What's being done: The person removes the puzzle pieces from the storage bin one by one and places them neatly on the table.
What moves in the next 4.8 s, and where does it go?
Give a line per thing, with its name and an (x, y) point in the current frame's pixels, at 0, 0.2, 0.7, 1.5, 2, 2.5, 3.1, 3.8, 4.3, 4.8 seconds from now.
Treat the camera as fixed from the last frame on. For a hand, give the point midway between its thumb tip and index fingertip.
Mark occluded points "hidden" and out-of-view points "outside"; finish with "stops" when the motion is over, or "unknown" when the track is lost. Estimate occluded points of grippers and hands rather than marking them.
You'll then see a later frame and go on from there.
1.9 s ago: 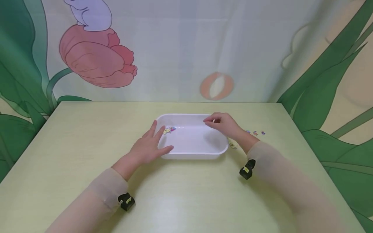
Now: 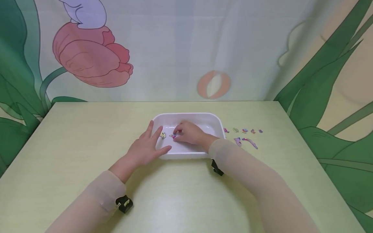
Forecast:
pink and purple puzzle piece: (173, 136) (172, 138) (172, 138) (176, 132) (186, 132) (204, 130) (224, 131) (245, 134) (256, 135) (258, 136)
right hand: (175, 136) (175, 138) (172, 138) (175, 132) (185, 131) (200, 131) (218, 132) (238, 133) (249, 135) (251, 135)

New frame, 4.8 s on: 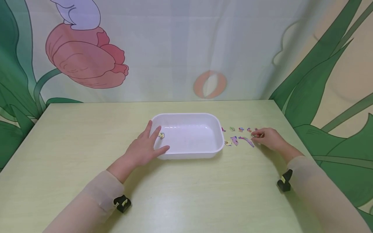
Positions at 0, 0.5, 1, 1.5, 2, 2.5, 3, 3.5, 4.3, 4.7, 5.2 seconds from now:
yellow puzzle piece: (161, 135) (161, 135) (161, 135) (161, 135) (161, 135) (161, 135) (161, 136) (166, 134) (193, 131) (205, 131) (220, 130)
right hand: (247, 136) (236, 126) (207, 122) (189, 121) (168, 127) (166, 133) (162, 137) (166, 134) (192, 132) (203, 132) (216, 131)

